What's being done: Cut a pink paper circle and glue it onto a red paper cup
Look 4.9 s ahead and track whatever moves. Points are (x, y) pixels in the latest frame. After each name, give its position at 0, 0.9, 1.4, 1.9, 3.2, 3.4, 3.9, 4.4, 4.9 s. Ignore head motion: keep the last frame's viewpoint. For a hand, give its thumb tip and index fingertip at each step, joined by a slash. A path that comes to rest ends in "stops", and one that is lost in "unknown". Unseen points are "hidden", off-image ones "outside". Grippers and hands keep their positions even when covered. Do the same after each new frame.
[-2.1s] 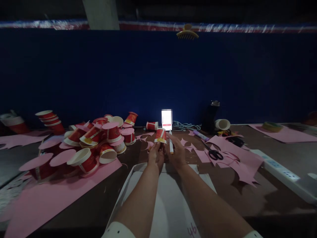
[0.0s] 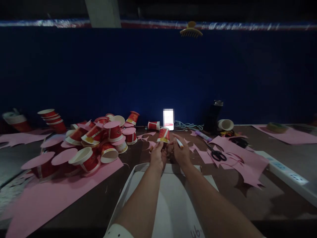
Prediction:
red paper cup with white strips: (164, 136) (168, 135) (173, 136) (172, 137) (161, 141) (161, 142) stops
white glue pen with orange end: hidden (182, 141) hidden hidden (178, 139) (181, 137) (178, 140) stops
left hand: (164, 141)/(163, 141) (167, 141)/(166, 140) (173, 144)/(172, 141) (169, 145)/(168, 140) (154, 136)/(163, 134) (154, 137)/(162, 134) (154, 138)/(163, 136) stops

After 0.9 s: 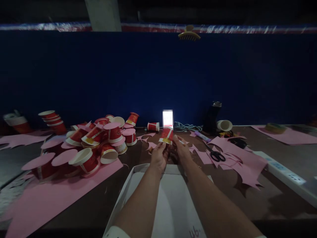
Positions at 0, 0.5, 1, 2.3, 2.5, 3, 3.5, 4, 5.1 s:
red paper cup with white strips: (167, 136) (172, 137) (171, 137) (160, 142) (160, 142) stops
white glue pen with orange end: (181, 142) hidden hidden (177, 140) (179, 138) (176, 140) stops
left hand: (166, 142)/(165, 141) (171, 145)/(171, 142) (168, 146)/(167, 141) (153, 137)/(162, 135) (153, 138)/(161, 135) (153, 139)/(162, 137) stops

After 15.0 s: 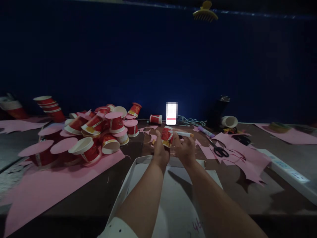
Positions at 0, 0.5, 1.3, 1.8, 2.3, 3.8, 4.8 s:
left hand: (157, 130)/(168, 128) (155, 130)/(166, 128) (152, 130)/(164, 128) (154, 131)/(166, 129) (166, 130)/(174, 129) (168, 132)/(170, 131) (171, 133)/(170, 132)
right hand: (174, 133)/(172, 131) (175, 132)/(172, 131) (183, 130)/(182, 129) unknown

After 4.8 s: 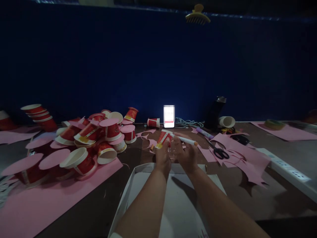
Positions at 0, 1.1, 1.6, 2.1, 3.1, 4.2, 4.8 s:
left hand: (170, 139)/(169, 138) (160, 136)/(169, 136) (159, 136)/(169, 136) stops

